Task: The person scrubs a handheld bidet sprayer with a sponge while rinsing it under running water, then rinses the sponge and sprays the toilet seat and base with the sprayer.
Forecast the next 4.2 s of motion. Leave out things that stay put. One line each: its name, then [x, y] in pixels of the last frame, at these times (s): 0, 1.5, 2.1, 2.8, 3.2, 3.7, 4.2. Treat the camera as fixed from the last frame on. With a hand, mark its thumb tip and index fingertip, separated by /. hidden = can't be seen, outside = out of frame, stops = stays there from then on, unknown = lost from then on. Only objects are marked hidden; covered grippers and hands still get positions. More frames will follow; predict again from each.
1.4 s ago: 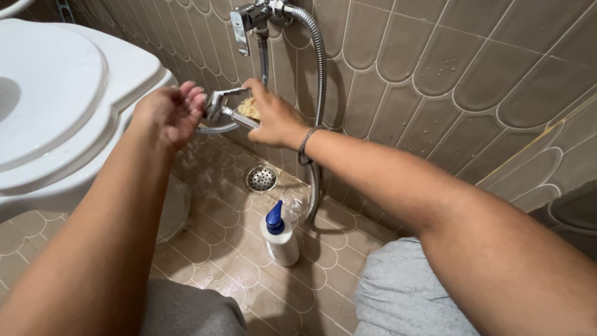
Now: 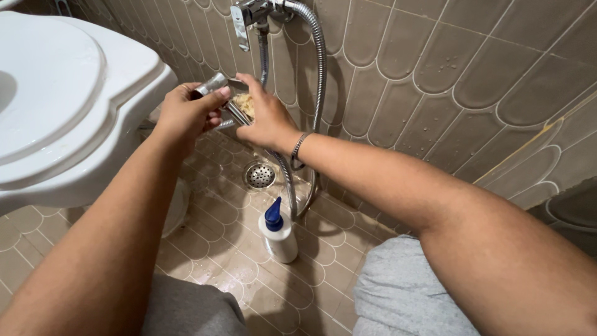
chrome bidet sprayer with hose: [227, 103] [228, 91] [230, 127] [229, 102] [223, 98] [226, 89] [231, 92]
yellowish beige sponge: [244, 104] [245, 90] [243, 118] [244, 98] [237, 93] [242, 87] [246, 89]
left hand: [224, 91]/[216, 95] [188, 99]/[206, 99] [182, 74]/[209, 83] [177, 105]/[198, 105] [197, 102]/[215, 98] [192, 102]/[215, 99] [191, 103]/[207, 102]
right hand: [242, 131]/[242, 76] [250, 108]/[251, 71] [254, 136]/[238, 92] [248, 118]/[243, 77] [244, 114]/[241, 76] [247, 105]/[248, 65] [248, 107]/[250, 70]

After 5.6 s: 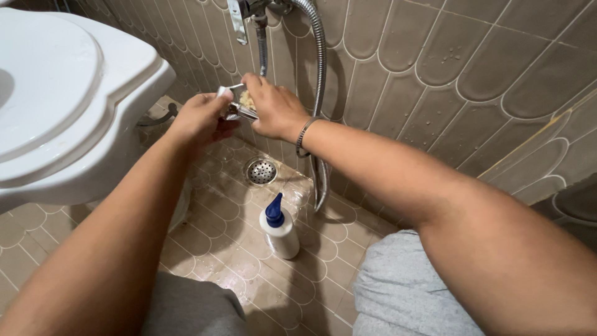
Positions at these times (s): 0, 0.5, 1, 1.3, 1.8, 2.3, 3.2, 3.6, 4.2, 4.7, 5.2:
chrome bidet sprayer with hose: [236, 108] [227, 105] [229, 91] [231, 92] [231, 89] [248, 93] [240, 117] [233, 110] [212, 101] [171, 87] [168, 80]
yellowish beige sponge: [247, 100] [240, 97] [239, 81] [243, 83] [251, 86] [258, 88] [247, 97] [242, 101] [241, 102] [240, 105] [234, 96]
left hand: [226, 94]/[232, 106] [201, 92]/[220, 98] [197, 104]/[214, 105] [203, 105]/[221, 106] [207, 104]/[224, 105] [205, 103]/[218, 104] [216, 68]/[227, 93] [228, 96]/[231, 107] [203, 69]/[207, 86] [138, 49]/[147, 66] [125, 39]/[136, 48]
right hand: [261, 118]/[248, 83] [251, 118]/[239, 78] [265, 95]/[240, 56] [261, 88]/[237, 63] [261, 82]/[239, 58] [272, 105]/[262, 70] [268, 118]/[250, 94] [254, 122]/[241, 84] [235, 125]/[236, 105] [244, 125]/[239, 98] [235, 113]/[230, 85]

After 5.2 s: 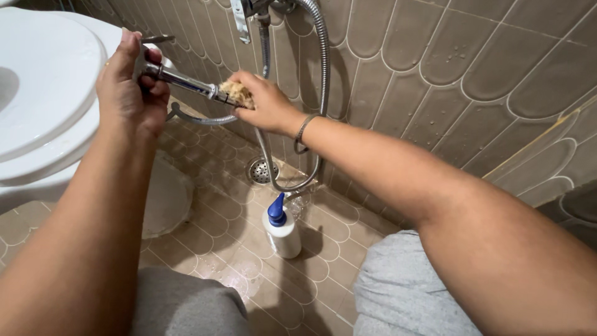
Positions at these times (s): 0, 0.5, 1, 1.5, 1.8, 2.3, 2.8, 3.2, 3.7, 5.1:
chrome bidet sprayer with hose: [170, 77] [159, 73] [149, 72] [145, 78] [136, 77] [142, 75] [140, 61] [127, 52] [109, 67] [178, 75]
yellowish beige sponge: [236, 93] [242, 96] [244, 99] [236, 107] [237, 99] [240, 98] [238, 93] [231, 91] [248, 102] [224, 100]
left hand: [126, 34]/[138, 44] [108, 29]/[123, 42] [88, 27]/[107, 44] [80, 31]/[98, 50] [68, 35]/[95, 52] [79, 30]/[98, 44] [158, 60]/[146, 49] [149, 46]/[161, 53] [110, 51]/[133, 57] [173, 59]/[202, 67]
right hand: [237, 111]/[232, 82] [239, 111]/[237, 94] [243, 112]/[237, 98] [228, 123]/[220, 106] [231, 111]/[231, 98] [234, 109]/[231, 100] [221, 93]/[221, 89] [217, 96]/[215, 85] [242, 123]/[236, 102] [231, 106]/[222, 93]

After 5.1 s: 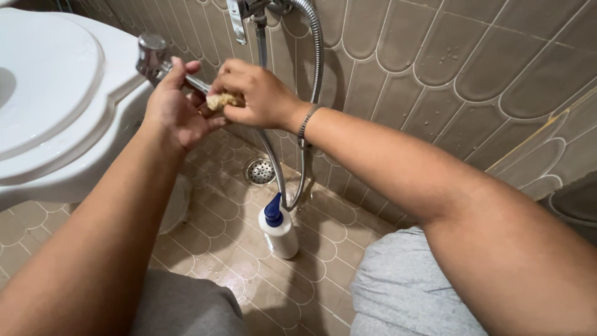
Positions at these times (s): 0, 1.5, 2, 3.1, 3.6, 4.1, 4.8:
chrome bidet sprayer with hose: [177, 77] [173, 85] [182, 78] [183, 89] [167, 98] [147, 95] [124, 67]
yellowish beige sponge: [222, 101] [239, 108] [219, 94] [235, 145] [219, 131] [217, 124] [226, 111]
left hand: [172, 61]/[200, 68] [162, 65]/[185, 71] [180, 60]/[205, 67] [189, 50]/[187, 70] [171, 64]/[173, 80] [141, 50]/[140, 70] [103, 24]/[118, 48]
right hand: [230, 106]/[220, 93] [243, 116]/[237, 104] [222, 115]/[214, 83] [219, 144]/[216, 133] [214, 147]/[212, 131] [208, 147]/[204, 132] [202, 99]/[202, 105]

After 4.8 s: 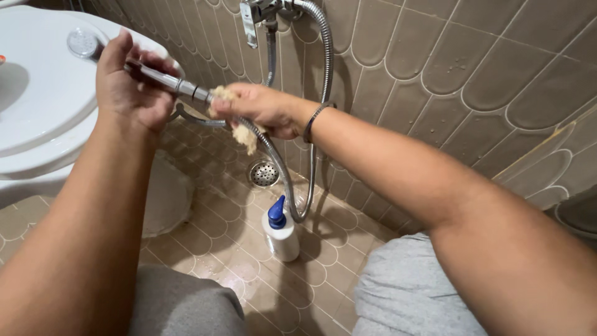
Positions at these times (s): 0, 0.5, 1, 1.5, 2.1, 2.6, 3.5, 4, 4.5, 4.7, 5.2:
chrome bidet sprayer with hose: [138, 69] [132, 78] [115, 87] [115, 68] [100, 57] [97, 59] [93, 66] [89, 70] [100, 68] [93, 62] [94, 64]
yellowish beige sponge: [235, 114] [229, 97] [194, 96] [222, 99] [227, 113] [227, 118] [240, 121] [247, 120] [238, 112] [249, 118] [256, 123]
left hand: [120, 27]/[133, 50] [138, 41]/[171, 72] [117, 66]/[156, 86] [115, 45]/[151, 72] [97, 36]/[137, 70] [93, 34]/[136, 65] [88, 43]/[132, 72] [81, 44]/[128, 74] [97, 43]/[140, 71] [90, 38]/[134, 70] [92, 40]/[135, 71]
right hand: [213, 102]/[212, 108] [209, 88]/[219, 81] [216, 126]/[191, 92] [214, 99]/[207, 89] [230, 127]/[220, 112] [228, 137]/[219, 123] [239, 143]/[232, 131] [239, 136]/[239, 131] [236, 127]/[229, 116] [244, 142]/[241, 129] [253, 146]/[251, 140]

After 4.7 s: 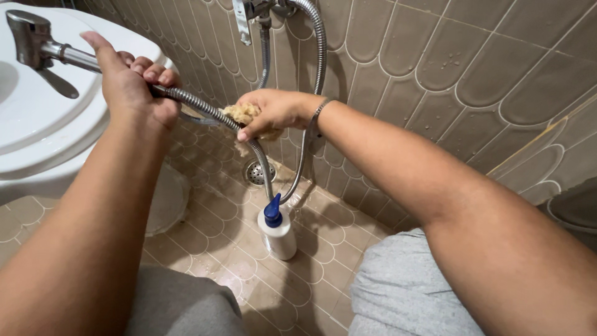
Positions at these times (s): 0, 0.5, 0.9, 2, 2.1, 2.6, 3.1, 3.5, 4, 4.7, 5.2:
chrome bidet sprayer with hose: [82, 59] [83, 61] [84, 63] [70, 59] [69, 63] [19, 64] [33, 49] [104, 39] [77, 40] [123, 38] [73, 45]
yellowish beige sponge: [243, 116] [250, 120] [229, 83] [264, 135] [269, 133] [299, 116] [273, 90] [262, 91] [224, 131] [234, 116] [311, 121]
left hand: [78, 34]/[124, 68] [80, 37]/[125, 68] [82, 37]/[127, 69] [66, 35]/[114, 68] [63, 36]/[111, 69] [9, 38]/[67, 71] [55, 28]/[87, 67] [136, 35]/[142, 71] [91, 18]/[125, 59] [139, 17]/[166, 61] [96, 29]/[114, 67]
right hand: [238, 140]/[235, 127] [247, 144]/[246, 138] [216, 100]/[213, 80] [259, 164]/[263, 154] [268, 160]/[271, 152] [305, 141]/[305, 129] [253, 101]/[260, 98] [245, 113]/[249, 110] [211, 147]/[213, 143] [229, 138]/[226, 128] [326, 138]/[319, 132]

